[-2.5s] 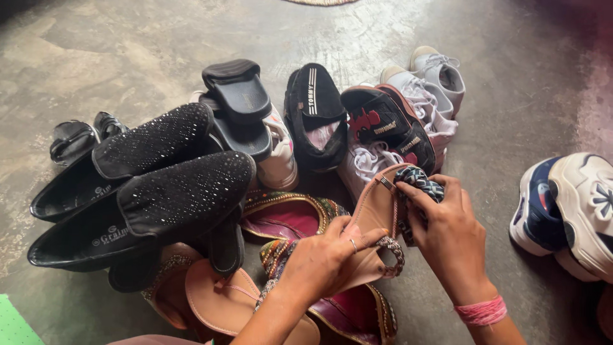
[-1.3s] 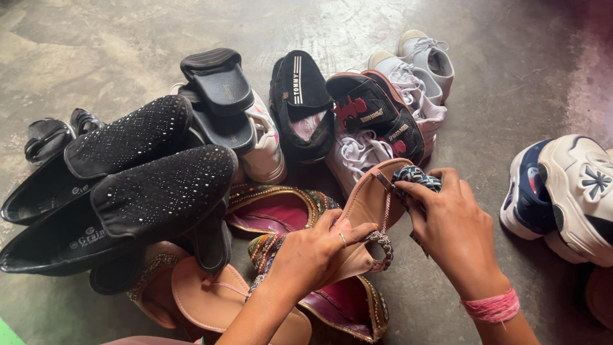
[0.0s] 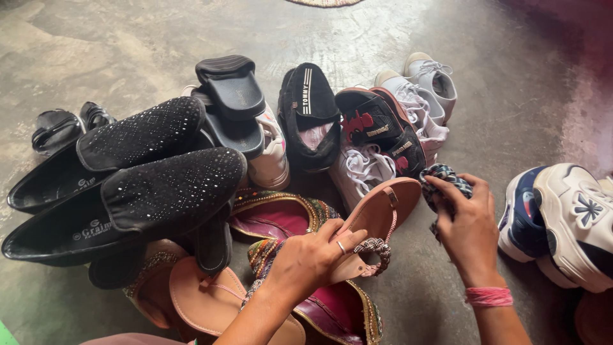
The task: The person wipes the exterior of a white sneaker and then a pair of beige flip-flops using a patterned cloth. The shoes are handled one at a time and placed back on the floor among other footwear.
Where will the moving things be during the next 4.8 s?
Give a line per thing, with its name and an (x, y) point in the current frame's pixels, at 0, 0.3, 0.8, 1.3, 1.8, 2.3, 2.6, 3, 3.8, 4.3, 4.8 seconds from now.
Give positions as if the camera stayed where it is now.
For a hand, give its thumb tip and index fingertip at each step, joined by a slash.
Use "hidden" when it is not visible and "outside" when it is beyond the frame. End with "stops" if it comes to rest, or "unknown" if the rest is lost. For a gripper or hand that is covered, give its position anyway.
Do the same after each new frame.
beige flip-flop with braided strap: (369, 233) (370, 226) (374, 223) (386, 214) (378, 214) (390, 208) (373, 228) (409, 213) (353, 194) stops
blue patterned cloth: (443, 187) (435, 175) (434, 213) (454, 202) (475, 190) (341, 220) (411, 220) (349, 221) (412, 193) (396, 199) (401, 192)
left hand: (349, 252)/(363, 231) (344, 253)/(363, 236) (344, 257)/(363, 241) (333, 248)/(348, 212) (343, 235)/(338, 206) (337, 235)/(329, 223) (346, 241)/(343, 213) (340, 242)/(336, 216) (311, 205)/(315, 193) (321, 211)/(314, 196) (319, 207)/(311, 194)
right hand: (437, 198)/(430, 174) (426, 199)/(422, 172) (423, 203)/(425, 181) (449, 188)/(454, 174) (460, 184)/(471, 172) (343, 253)/(336, 226) (399, 233)/(393, 212) (366, 250)/(354, 228) (404, 207)/(397, 184) (392, 214)/(382, 190) (402, 216)/(388, 194)

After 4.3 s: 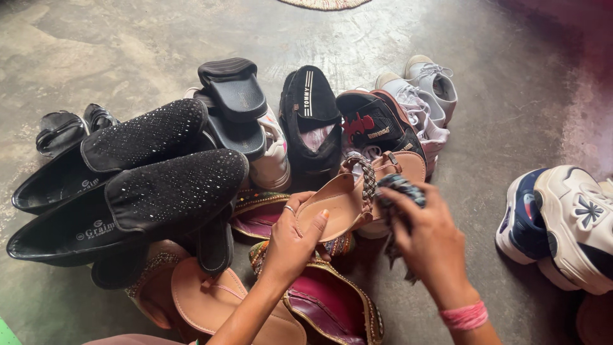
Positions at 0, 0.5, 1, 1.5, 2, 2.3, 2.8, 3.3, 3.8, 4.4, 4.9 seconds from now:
beige flip-flop with braided strap: (356, 196) (357, 195) (360, 197) (366, 202) (366, 201) (365, 200) (366, 198) (364, 199) (370, 202) (387, 194) (382, 204)
blue patterned cloth: (398, 201) (403, 194) (444, 183) (434, 179) (443, 192) (439, 203) (417, 214) (427, 196) (423, 201) (344, 205) (340, 219)
left hand: (324, 213)/(317, 198) (322, 209)/(314, 196) (324, 209)/(317, 195) (331, 218)/(327, 197) (329, 217)/(324, 195) (326, 213)/(319, 198) (325, 212)/(318, 198) (330, 217)/(318, 198) (356, 257)/(334, 189) (342, 252)/(331, 210) (344, 257)/(326, 196)
right hand: (394, 216)/(384, 192) (404, 218)/(390, 196) (437, 200)/(429, 176) (427, 200)/(415, 171) (433, 203)/(431, 170) (432, 215)/(427, 187) (410, 237)/(404, 212) (414, 215)/(409, 185) (413, 212)/(412, 182) (329, 245)/(331, 206) (336, 256)/(330, 226)

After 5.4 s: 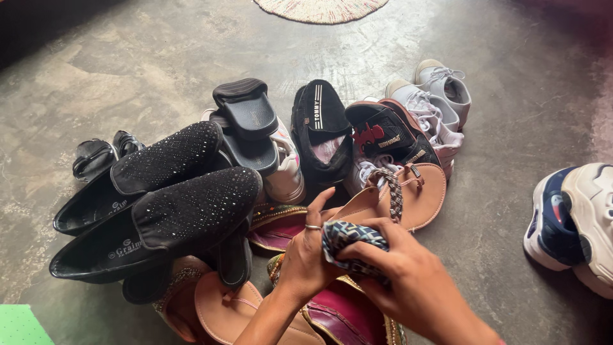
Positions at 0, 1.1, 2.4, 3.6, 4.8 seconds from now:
beige flip-flop with braided strap: (385, 205) (388, 226) (372, 214) (373, 241) (386, 199)
blue patterned cloth: (352, 245) (489, 178) (428, 192) (400, 197) (368, 216)
left hand: (357, 258)/(325, 188) (371, 251)/(364, 205) (359, 269)/(341, 199) (357, 264)/(375, 224) (349, 231)/(331, 200)
right hand: (356, 281)/(343, 253) (478, 191)/(520, 159) (428, 200)/(437, 162) (391, 217)/(382, 185) (351, 239)/(344, 209)

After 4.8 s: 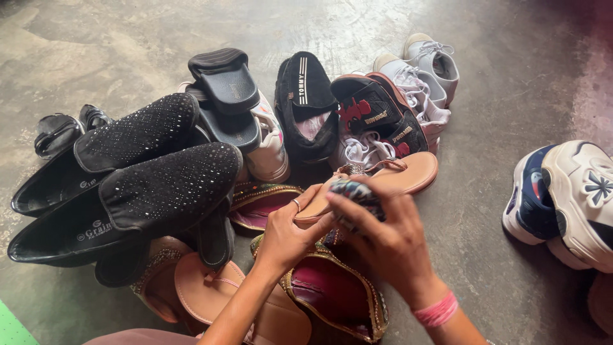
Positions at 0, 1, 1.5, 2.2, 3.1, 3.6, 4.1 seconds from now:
beige flip-flop with braided strap: (374, 184) (366, 194) (368, 196) (349, 188) (290, 230) (292, 228) (277, 225)
blue patterned cloth: (355, 201) (440, 180) (442, 191) (465, 189) (318, 218) (371, 204) (318, 235)
left hand: (335, 217)/(317, 185) (345, 228)/(319, 186) (356, 242)/(329, 184) (320, 207)/(315, 190) (302, 247)/(291, 227) (266, 243)/(266, 216) (268, 225)/(275, 202)
right hand: (338, 224)/(330, 194) (431, 166)/(449, 142) (438, 171)/(449, 154) (481, 166)/(475, 159) (313, 254)/(291, 220) (350, 216)/(353, 176) (320, 251)/(303, 217)

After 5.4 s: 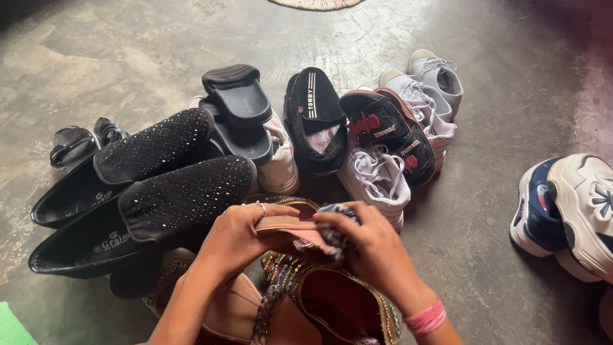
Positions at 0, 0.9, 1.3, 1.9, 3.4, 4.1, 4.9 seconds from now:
beige flip-flop with braided strap: (297, 233) (354, 209) (347, 209) (345, 213) (344, 218) (351, 241) (309, 211)
blue patterned cloth: (336, 227) (463, 183) (441, 189) (435, 201) (421, 198) (429, 199) (361, 259)
left hand: (294, 241)/(296, 209) (281, 198)/(293, 196) (278, 195)/(290, 194) (288, 202)/(301, 201) (311, 216)/(316, 209) (320, 228)/(345, 240) (262, 240)/(306, 232)
right hand: (342, 244)/(318, 213) (489, 187)/(459, 170) (423, 197)/(448, 152) (427, 185)/(431, 174) (412, 196)/(417, 169) (415, 194)/(431, 170) (348, 291)/(371, 245)

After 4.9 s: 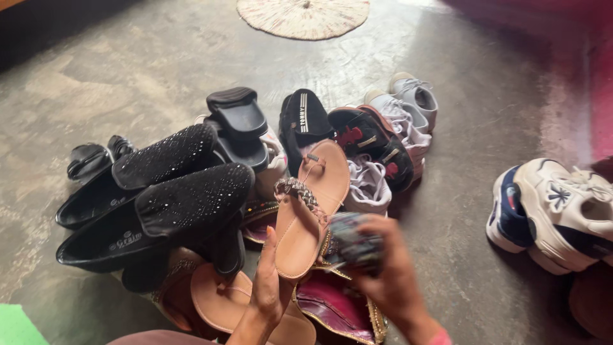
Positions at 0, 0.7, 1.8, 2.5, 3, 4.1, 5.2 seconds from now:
beige flip-flop with braided strap: (308, 206) (311, 204) (311, 204) (328, 212) (328, 212) (332, 210) (338, 231)
blue patterned cloth: (354, 241) (299, 266) (305, 270) (377, 212) (395, 200) (383, 204) (358, 207)
left hand: (268, 231)/(307, 225) (270, 231)/(315, 240) (276, 238)/(302, 245) (279, 237)/(312, 225) (278, 240)/(309, 228) (299, 247)/(307, 222) (323, 264)/(331, 219)
right hand: (344, 271)/(362, 229) (297, 302)/(289, 269) (299, 295)/(294, 275) (369, 222)/(378, 201) (384, 214)/(391, 189) (376, 219)/(375, 194) (359, 230)/(354, 201)

